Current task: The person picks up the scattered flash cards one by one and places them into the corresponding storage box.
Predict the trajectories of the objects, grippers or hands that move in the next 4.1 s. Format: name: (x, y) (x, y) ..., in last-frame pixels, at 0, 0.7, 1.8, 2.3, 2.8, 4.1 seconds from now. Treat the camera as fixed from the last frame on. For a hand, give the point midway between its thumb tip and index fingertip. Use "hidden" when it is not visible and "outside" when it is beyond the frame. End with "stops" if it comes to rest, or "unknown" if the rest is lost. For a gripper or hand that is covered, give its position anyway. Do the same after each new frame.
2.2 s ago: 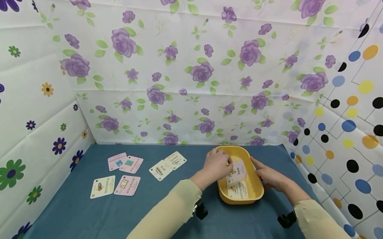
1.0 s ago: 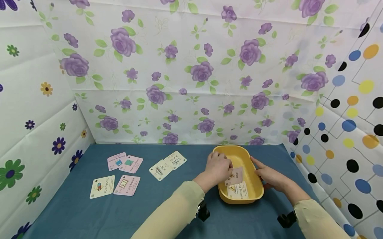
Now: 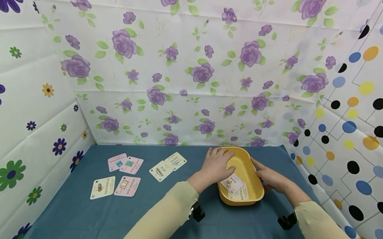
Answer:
left hand: (232, 158) (225, 152) (196, 151) (186, 151) (176, 152) (158, 158)

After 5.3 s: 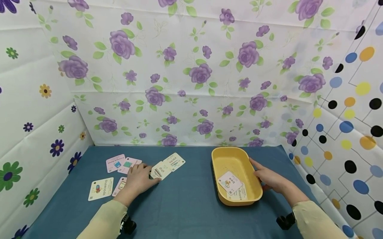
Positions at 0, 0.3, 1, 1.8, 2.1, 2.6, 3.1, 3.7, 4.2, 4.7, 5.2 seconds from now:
cream ship flash card: (160, 171) (160, 171) (159, 170) (159, 171) (160, 172) (159, 171) (157, 169) (155, 167) (154, 166) (156, 163) (157, 162)
left hand: (155, 171) (155, 172) (154, 171) (152, 167) (151, 166) (152, 165) (150, 162) (149, 161) (150, 160) (150, 158) (152, 157)

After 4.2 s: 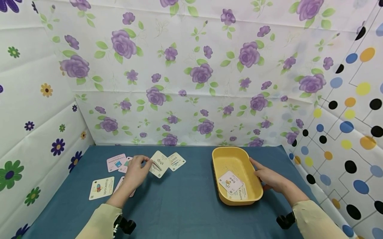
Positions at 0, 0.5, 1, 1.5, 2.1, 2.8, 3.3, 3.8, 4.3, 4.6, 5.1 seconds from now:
cream ship flash card: (159, 164) (160, 161) (161, 160) (163, 159) (171, 158) (181, 155) (191, 155) (202, 155) (214, 157) (218, 159) (225, 161)
left hand: (150, 160) (151, 158) (153, 157) (154, 156) (161, 155) (172, 152) (181, 151) (193, 151) (203, 153) (208, 155) (215, 156)

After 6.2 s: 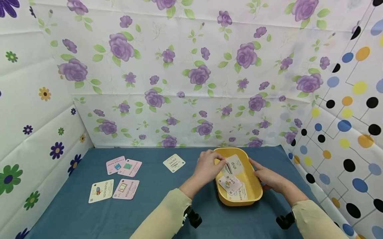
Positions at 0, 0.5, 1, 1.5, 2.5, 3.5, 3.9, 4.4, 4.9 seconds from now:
cream ship flash card: (232, 167) (234, 175) (233, 179) (229, 178) stops
left hand: (222, 160) (227, 167) (227, 171) (226, 167) (224, 160) (203, 153) (195, 154) (189, 155) (182, 155)

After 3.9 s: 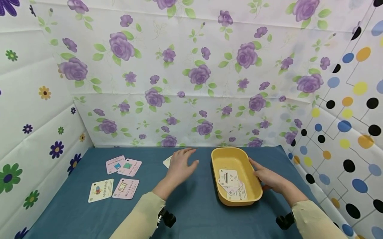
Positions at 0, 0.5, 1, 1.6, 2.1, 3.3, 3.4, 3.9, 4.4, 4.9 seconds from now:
left hand: (195, 154) (189, 154) (182, 155) (176, 155) (171, 158) (168, 162) stops

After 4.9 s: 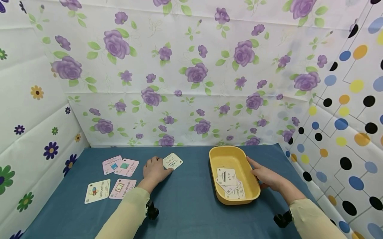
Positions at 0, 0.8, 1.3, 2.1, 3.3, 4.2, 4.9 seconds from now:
left hand: (166, 163) (166, 162) (166, 163) (164, 161) (160, 159) (161, 157) (165, 155)

